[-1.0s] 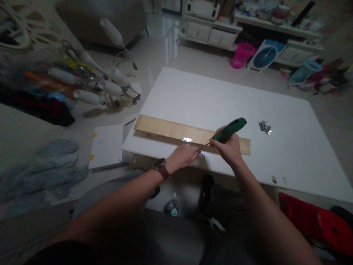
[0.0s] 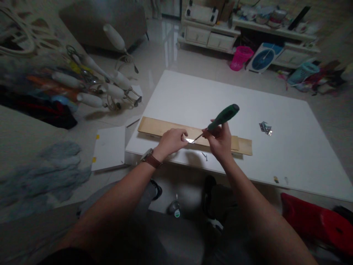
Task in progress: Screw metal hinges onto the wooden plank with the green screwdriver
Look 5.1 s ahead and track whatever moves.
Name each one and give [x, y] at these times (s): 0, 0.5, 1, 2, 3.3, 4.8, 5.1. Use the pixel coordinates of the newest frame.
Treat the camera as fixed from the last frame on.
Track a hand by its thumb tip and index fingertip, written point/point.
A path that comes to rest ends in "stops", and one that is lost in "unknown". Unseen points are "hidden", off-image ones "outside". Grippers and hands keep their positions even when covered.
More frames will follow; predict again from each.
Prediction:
green screwdriver: [220, 120] [207, 121] [201, 121] [197, 123] [191, 121] [192, 119] [194, 120]
small dark screw: [193, 141] [186, 138] hidden hidden hidden hidden hidden
left hand: [185, 141]/[187, 138] [180, 125]/[184, 123] [188, 124]/[192, 117] [203, 127]/[204, 115] [196, 130]/[197, 114] [196, 129]/[195, 115] [193, 129]/[196, 107]
right hand: [203, 131]/[209, 120] [193, 130]/[198, 116] [190, 132]/[193, 120] [190, 136]/[189, 130] [187, 135]/[186, 132] [187, 135]/[186, 128] [187, 136]/[186, 125]

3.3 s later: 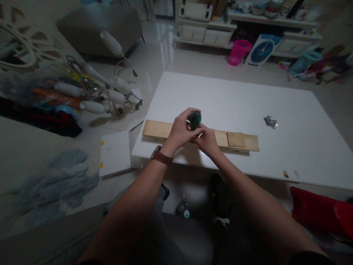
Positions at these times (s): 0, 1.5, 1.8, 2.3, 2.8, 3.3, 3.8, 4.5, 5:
left hand: [201, 130]/[201, 114] [201, 129]/[199, 115] [198, 129]/[200, 107] [199, 129]/[199, 114] [201, 131]/[201, 114] [194, 129]/[199, 110] [199, 128]/[199, 116] [200, 130]/[205, 113] [200, 130]/[201, 114]

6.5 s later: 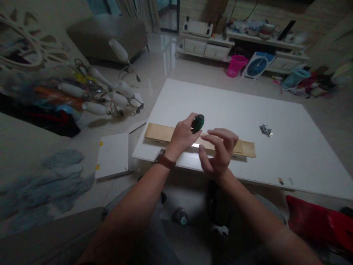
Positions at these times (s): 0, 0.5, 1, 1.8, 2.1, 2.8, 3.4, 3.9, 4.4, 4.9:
green screwdriver: [197, 124] [206, 131] [209, 132] [210, 132] [211, 132] stops
left hand: [201, 130]/[201, 121] [204, 135]/[206, 132] [203, 136]/[208, 131] [202, 139]/[209, 134] [202, 140]/[209, 135] [202, 139]/[209, 135] [204, 138]/[210, 134] [203, 139]/[211, 134] [203, 140]/[211, 134] [201, 141]/[211, 135]
right hand: [200, 145]/[198, 136] [158, 167]/[164, 160] [160, 168]/[163, 157] [162, 168]/[164, 157] [162, 167]/[165, 157] [162, 167]/[163, 157] [162, 167]/[162, 154] [163, 167]/[162, 159] [163, 167]/[164, 161] [163, 167]/[162, 156]

